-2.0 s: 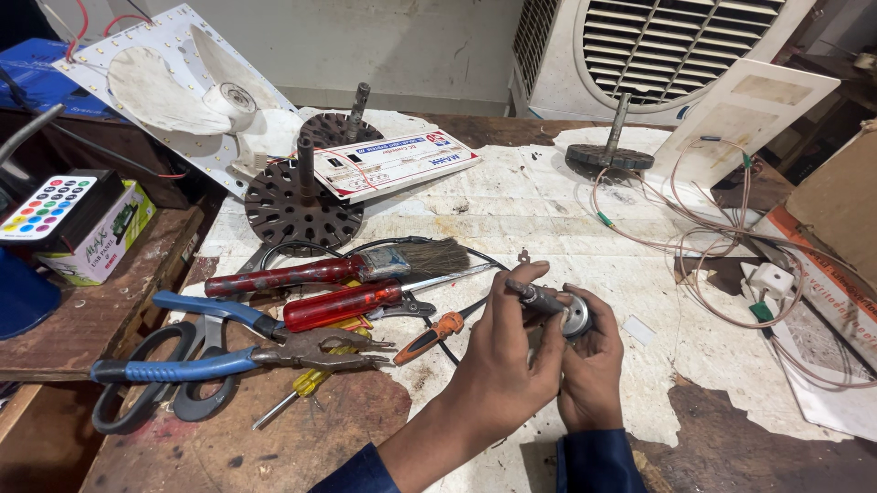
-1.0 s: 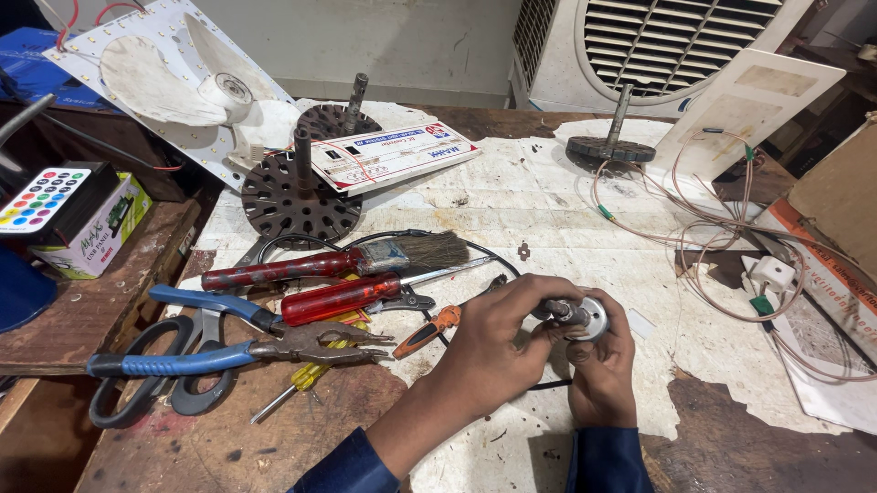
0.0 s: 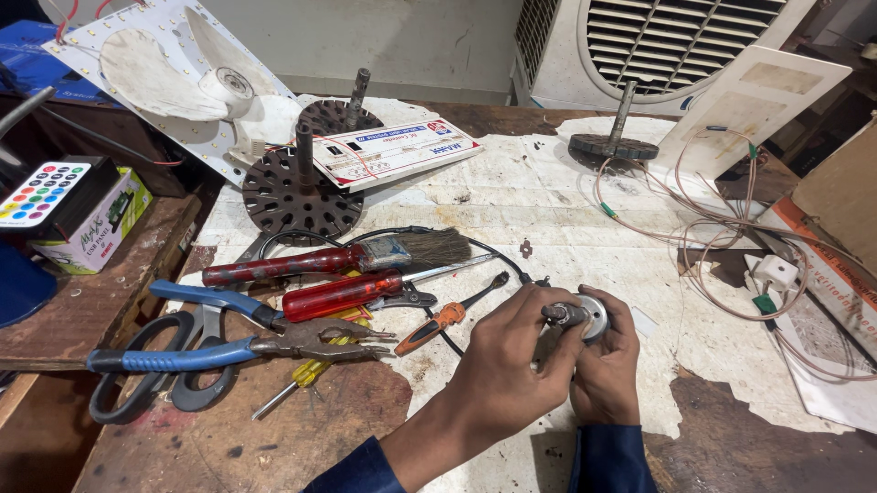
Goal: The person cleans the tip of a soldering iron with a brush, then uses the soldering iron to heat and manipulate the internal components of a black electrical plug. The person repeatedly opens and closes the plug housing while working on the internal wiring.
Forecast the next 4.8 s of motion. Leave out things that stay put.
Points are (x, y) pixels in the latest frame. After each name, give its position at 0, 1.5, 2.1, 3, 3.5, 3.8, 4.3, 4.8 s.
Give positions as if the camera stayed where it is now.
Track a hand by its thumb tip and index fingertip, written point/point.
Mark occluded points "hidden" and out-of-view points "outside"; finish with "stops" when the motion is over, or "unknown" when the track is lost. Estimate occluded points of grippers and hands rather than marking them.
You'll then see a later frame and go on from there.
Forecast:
small silver motor with drill chuck: (582, 316) (571, 310) (565, 299) (574, 313) (576, 313) (575, 313) (581, 313) (584, 313)
left hand: (582, 334)/(573, 308) (564, 310)/(564, 293) (537, 289)/(543, 270) (554, 318)/(573, 274) (549, 329)/(567, 274) (547, 330)/(565, 275) (548, 338)/(576, 285) (567, 321)/(573, 268)

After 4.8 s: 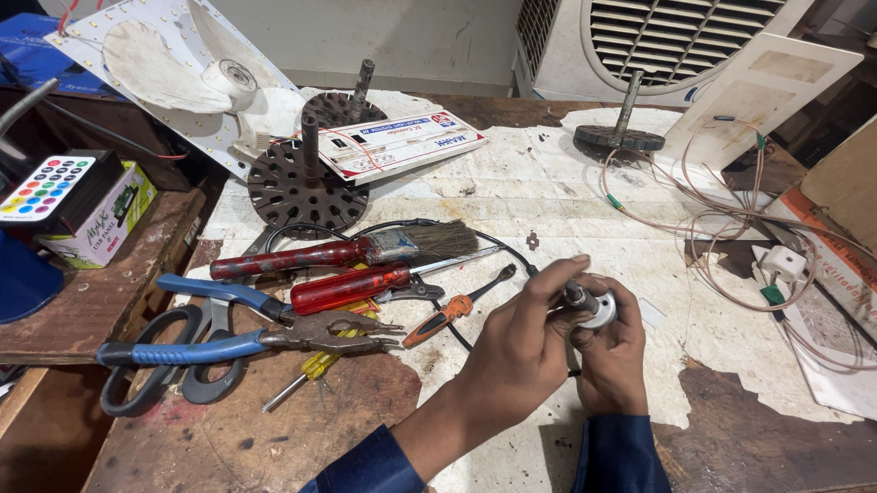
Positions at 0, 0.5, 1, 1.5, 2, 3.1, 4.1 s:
small silver motor with drill chuck: (589, 305) (587, 307) (590, 306) (591, 306) (611, 312) (587, 307) (593, 311)
left hand: (573, 313)/(579, 260) (572, 319)/(561, 248) (564, 319)/(567, 247) (554, 318)/(578, 248) (563, 310)/(571, 240) (589, 324)/(588, 270) (544, 315)/(562, 256)
right hand: (582, 330)/(598, 281) (578, 331)/(596, 283) (578, 331)/(593, 281) (581, 333)/(596, 284) (602, 343)/(619, 285) (585, 348)/(605, 283) (588, 336)/(604, 289)

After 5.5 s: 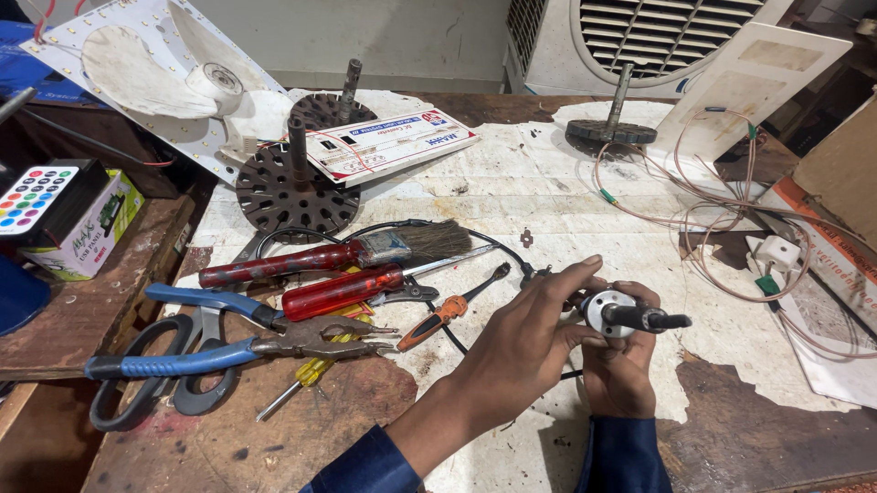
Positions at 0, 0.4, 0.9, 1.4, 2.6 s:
left hand: (573, 330)/(595, 261) (580, 330)/(585, 254) (550, 328)/(583, 245) (574, 329)/(581, 252) (593, 346)/(588, 249)

